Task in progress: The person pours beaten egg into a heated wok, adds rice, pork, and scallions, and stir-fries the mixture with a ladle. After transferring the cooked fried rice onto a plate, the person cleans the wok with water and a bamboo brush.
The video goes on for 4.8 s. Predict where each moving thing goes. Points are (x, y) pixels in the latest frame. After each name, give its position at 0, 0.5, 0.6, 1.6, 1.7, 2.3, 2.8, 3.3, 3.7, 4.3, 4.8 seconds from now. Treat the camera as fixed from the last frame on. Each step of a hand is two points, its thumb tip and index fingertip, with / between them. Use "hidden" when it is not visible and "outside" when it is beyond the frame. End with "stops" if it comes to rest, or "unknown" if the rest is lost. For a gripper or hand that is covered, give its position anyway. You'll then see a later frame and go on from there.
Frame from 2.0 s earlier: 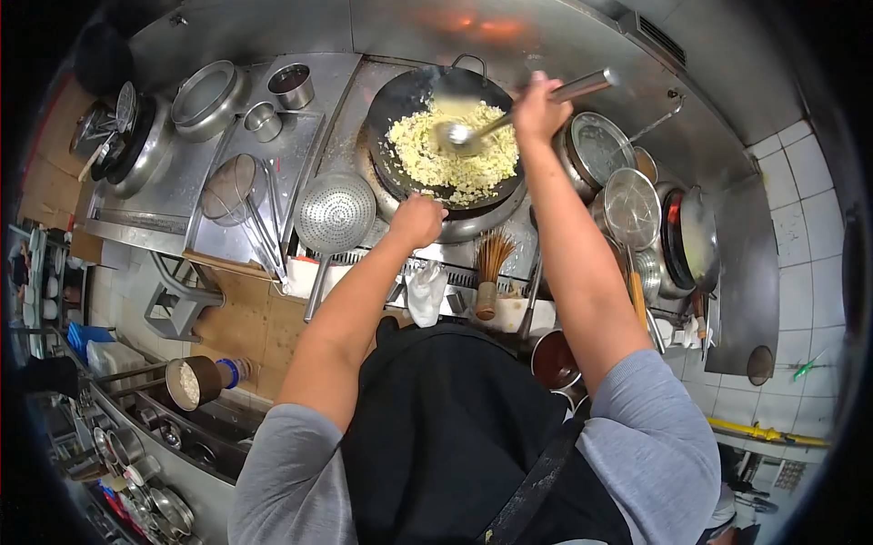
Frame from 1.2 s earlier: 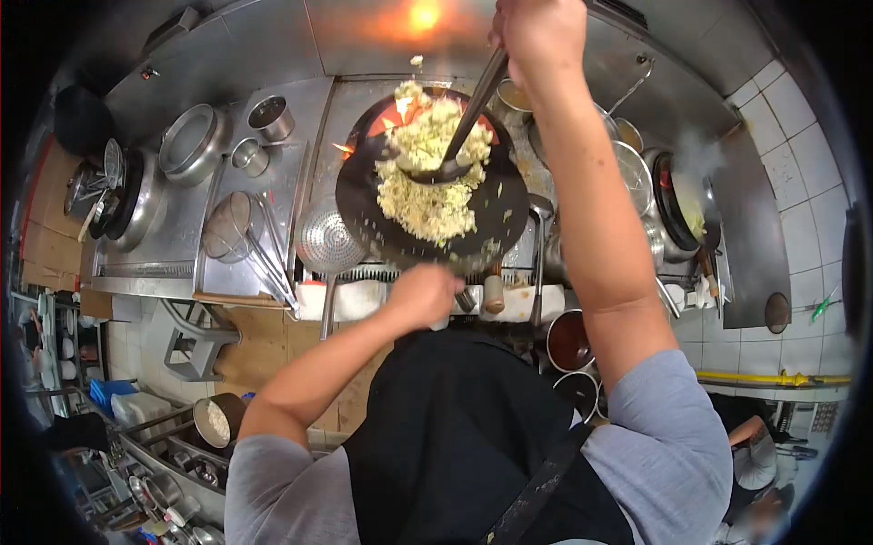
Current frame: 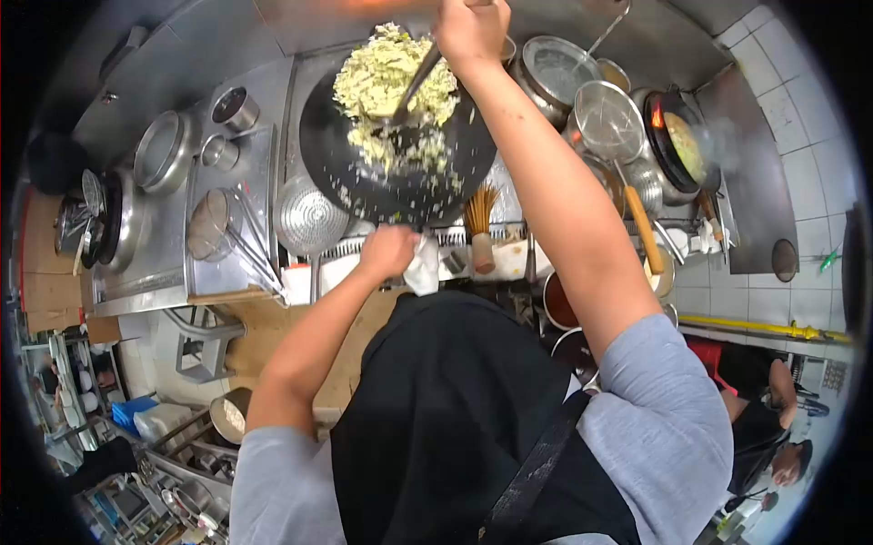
black wok: (398, 139) (392, 101) (392, 100) (393, 99) (390, 99) (392, 100) (392, 102) (392, 103) (387, 114) (394, 156) (394, 163)
long steel ladle: (426, 65) (443, 49) (438, 65) (475, 31) (449, 52) (463, 43) (469, 34) (437, 52) (436, 63) (442, 10) (450, 27)
egg fried rice: (396, 89) (388, 109) (385, 102) (383, 107) (385, 104) (385, 107) (391, 116) (387, 115) (382, 121) (373, 120) (370, 108)
left hand: (415, 230)/(407, 239) (414, 182)/(405, 191) (413, 184)/(405, 192) (414, 180)/(405, 189) (414, 179)/(406, 187) (417, 182)/(410, 189) (416, 181)/(408, 188) (416, 183)/(407, 189) (418, 191)/(412, 197) (423, 257)/(415, 263) (429, 256)/(420, 264)
right hand: outside/(449, 4) (431, 25)/(447, 43) (424, 33)/(447, 51) outside (459, 6)/(467, 24) (475, 2)/(479, 19) outside/(497, 7) (416, 18)/(439, 29) (438, 5)/(453, 17) outside outside

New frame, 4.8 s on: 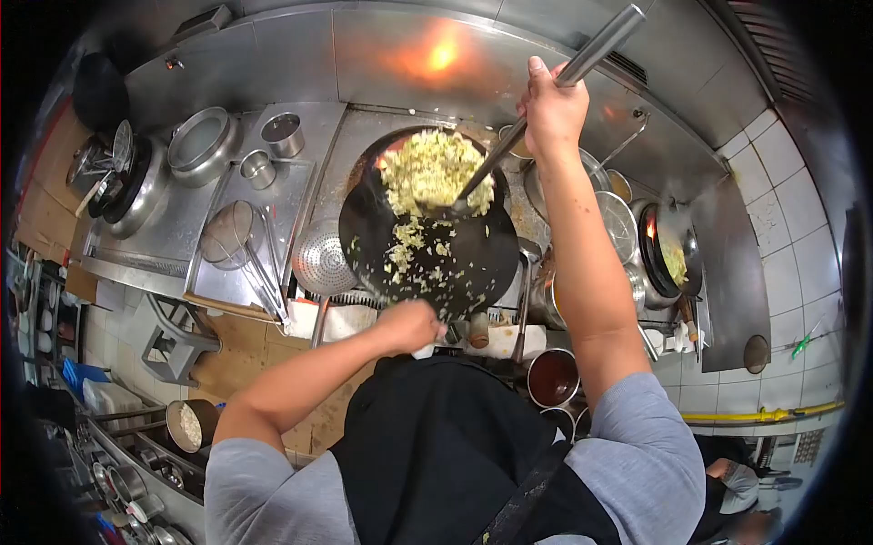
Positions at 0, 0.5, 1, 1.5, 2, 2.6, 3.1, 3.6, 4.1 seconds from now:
black wok: (428, 232) (428, 226) (433, 191) (436, 178) (439, 178) (443, 173) (447, 174) (447, 176) (440, 179)
long steel ladle: (516, 134) (508, 141) (503, 151) (487, 157) (472, 145) (473, 149) (482, 212) (482, 256) (458, 226)
left hand: (441, 319)/(429, 325) (448, 309)/(433, 316) (431, 273)/(420, 276) (433, 253)/(421, 258) stops
right hand: (525, 64)/(542, 83) (517, 63)/(535, 78) (508, 85)/(523, 101) (473, 137)/(489, 153) (459, 123)/(466, 133) (462, 128)/(473, 142) (486, 242)/(491, 233) (490, 279)/(478, 266) (471, 249)/(464, 232)

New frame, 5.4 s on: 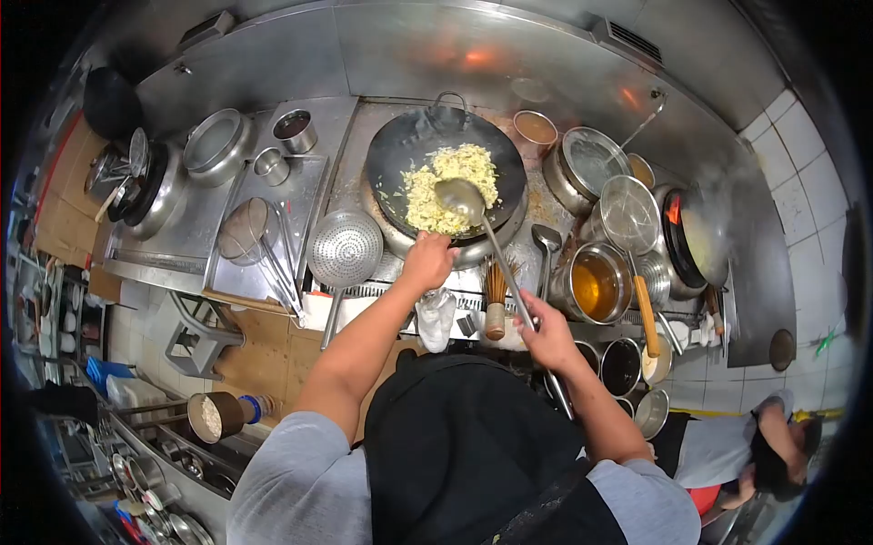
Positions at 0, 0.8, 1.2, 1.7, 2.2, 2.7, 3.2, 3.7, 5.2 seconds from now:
black wok: (445, 174) (439, 206) (442, 182) (441, 164) (449, 167) (449, 167) (452, 167) (453, 196) (452, 170)
long steel ladle: (502, 266) (480, 277) (462, 248) (537, 157) (471, 188) (472, 215) (476, 184) (540, 301) (484, 205)
white cloth: (435, 320) (435, 320) (435, 320) (435, 320) (437, 317) (397, 275) (408, 245) (436, 273) (409, 279)
egg fried rice: (449, 189) (450, 155) (449, 173) (446, 179) (446, 179) (446, 179) (447, 174) (446, 225) (443, 181)
left hand: (455, 253)/(445, 250) (429, 294)/(419, 296) (434, 272)/(423, 276) (426, 247)/(418, 225) (437, 334)/(425, 297) (386, 261)/(405, 266) (412, 229)/(417, 230) (436, 256)/(445, 256) (400, 255)/(415, 263)
right hand: (524, 328)/(522, 292) (497, 341)/(496, 297) (478, 293)/(472, 259) (576, 238)/(552, 192) (478, 221)/(481, 195) (487, 228)/(476, 212) (481, 217)/(483, 185) (566, 334)/(545, 291) (493, 231)/(488, 212)

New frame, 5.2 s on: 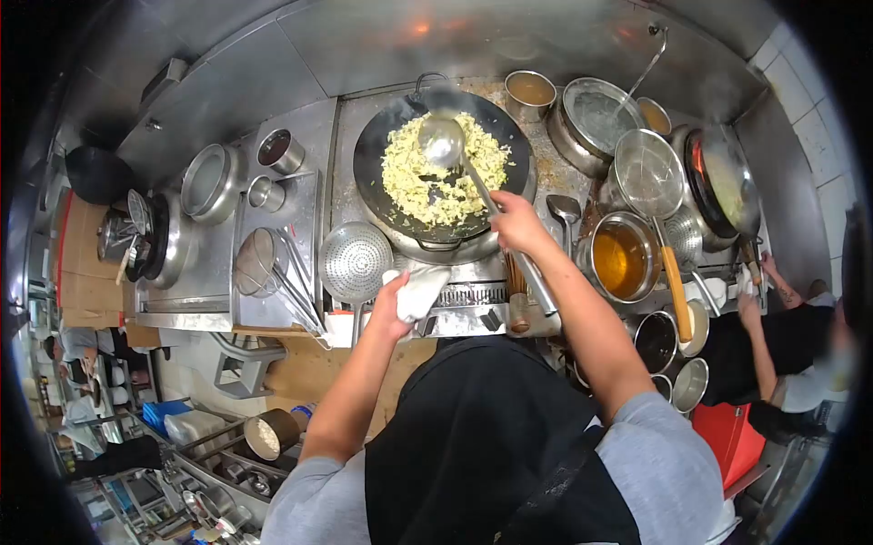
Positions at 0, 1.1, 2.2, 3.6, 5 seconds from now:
black wok: (442, 166) (449, 165) (451, 232) (443, 167) (435, 209)
long steel ladle: (484, 198) (485, 181) (556, 350) (480, 207) (487, 301)
white cloth: (419, 292) (426, 256) (451, 311) (407, 334) (438, 300)
egg fried rice: (442, 169) (439, 165) (450, 204) (440, 162) (436, 149)
left hand: (405, 269)/(423, 272) (418, 235)/(430, 238) (446, 279)/(460, 279) (394, 318)/(410, 310) (435, 280)/(447, 278)
right hand: (498, 225)/(491, 202) (492, 212)/(486, 174) (584, 389)/(563, 343) (490, 217)/(482, 201) (501, 343)/(496, 300)

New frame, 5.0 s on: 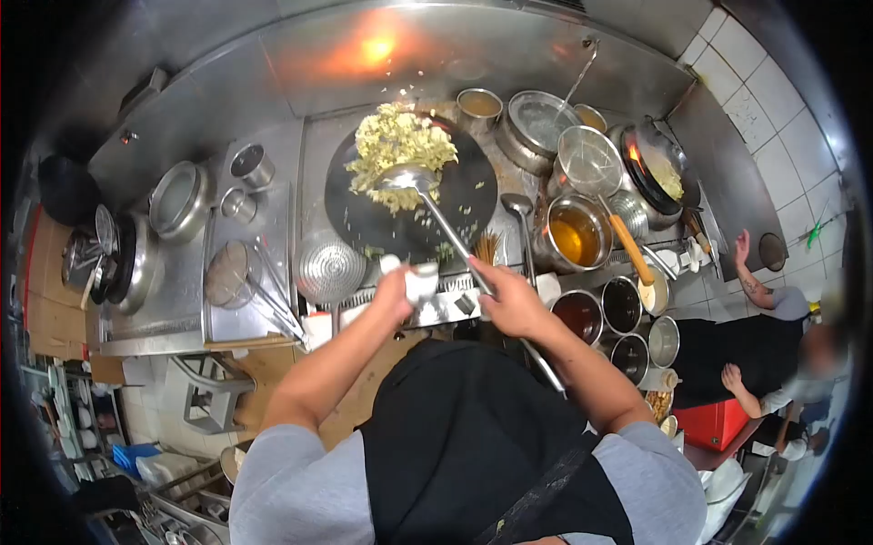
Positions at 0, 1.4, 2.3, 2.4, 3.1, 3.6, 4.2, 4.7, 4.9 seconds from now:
black wok: (411, 191) (362, 179) (375, 270) (386, 316) (334, 379) (341, 340) (330, 287) (325, 300) (324, 302)
long steel ladle: (467, 259) (419, 252) (421, 378) (419, 420) (240, 495) (323, 531) (270, 367) (260, 464) (258, 457)
white cloth: (416, 281) (364, 287) (312, 338) (306, 357) (281, 288) (282, 272) (309, 276) (295, 286) (301, 294)
egg fried rice: (401, 154) (343, 180) (346, 295) (356, 353) (301, 403) (306, 346) (301, 302) (338, 289) (325, 290)
left hand: (411, 263)/(421, 262) (363, 275)/(366, 269) (315, 325)/(323, 318) (303, 337)/(312, 331) (292, 298)/(305, 315) (292, 272)/(299, 280) (319, 271)/(319, 283) (306, 283)/(311, 292) (313, 292)/(318, 304)
right hand: (485, 297)/(475, 257) (433, 283)/(432, 254) (419, 388)/(416, 363) (405, 424)/(408, 395) (218, 494)/(263, 512) (302, 506)/(320, 537) (229, 375)/(257, 380) (215, 427)/(243, 462) (215, 424)/(244, 460)

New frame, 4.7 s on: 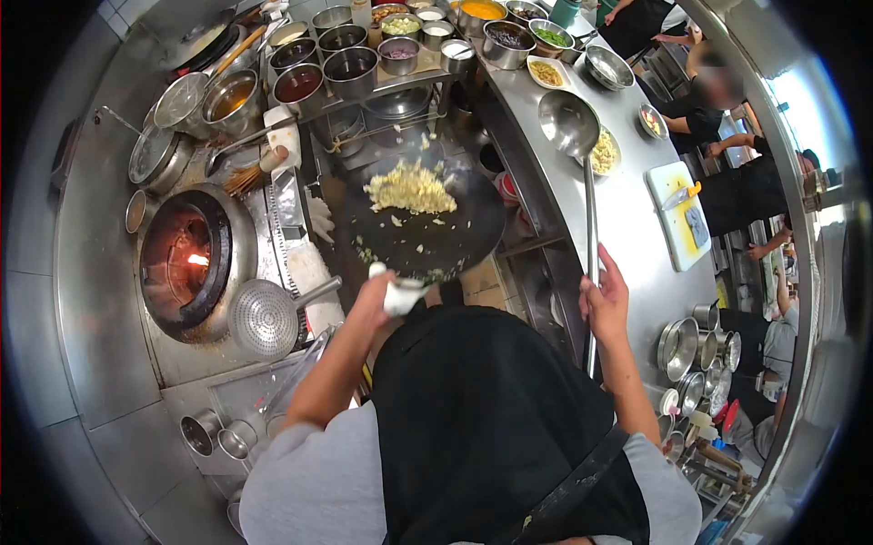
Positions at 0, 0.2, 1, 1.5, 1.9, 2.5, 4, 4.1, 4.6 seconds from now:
black wok: (419, 211) (425, 196) (412, 212) (424, 186) (435, 206) (415, 191) (185, 249) (189, 250) (272, 195)
long steel ladle: (591, 218) (586, 210) (507, 255) (569, 240) (511, 207) (627, 215) (349, 30) (314, 60) (327, 79)
white cloth: (400, 293) (409, 277) (399, 269) (400, 267) (408, 278) (377, 267) (225, 273) (242, 271) (386, 197)
egg fried rice: (409, 191) (412, 199) (433, 186) (506, 158) (438, 125) (636, 109) (598, 96) (598, 96) hidden
left hand: (395, 277)/(402, 275) (405, 259)/(415, 256) (396, 250)/(404, 254) (398, 251)/(403, 252) (413, 265)/(401, 264) (379, 249)/(392, 245) (212, 274)/(219, 263) (225, 274)/(232, 263) (379, 199)/(370, 200)
right hand: (582, 284)/(598, 246) (581, 273)/(596, 233) (523, 265)/(506, 248) (583, 254)/(572, 235) (524, 220)/(509, 207) (625, 248)/(626, 217) (411, 76)/(371, 42) (400, 98)/(363, 71) (387, 82)/(360, 73)

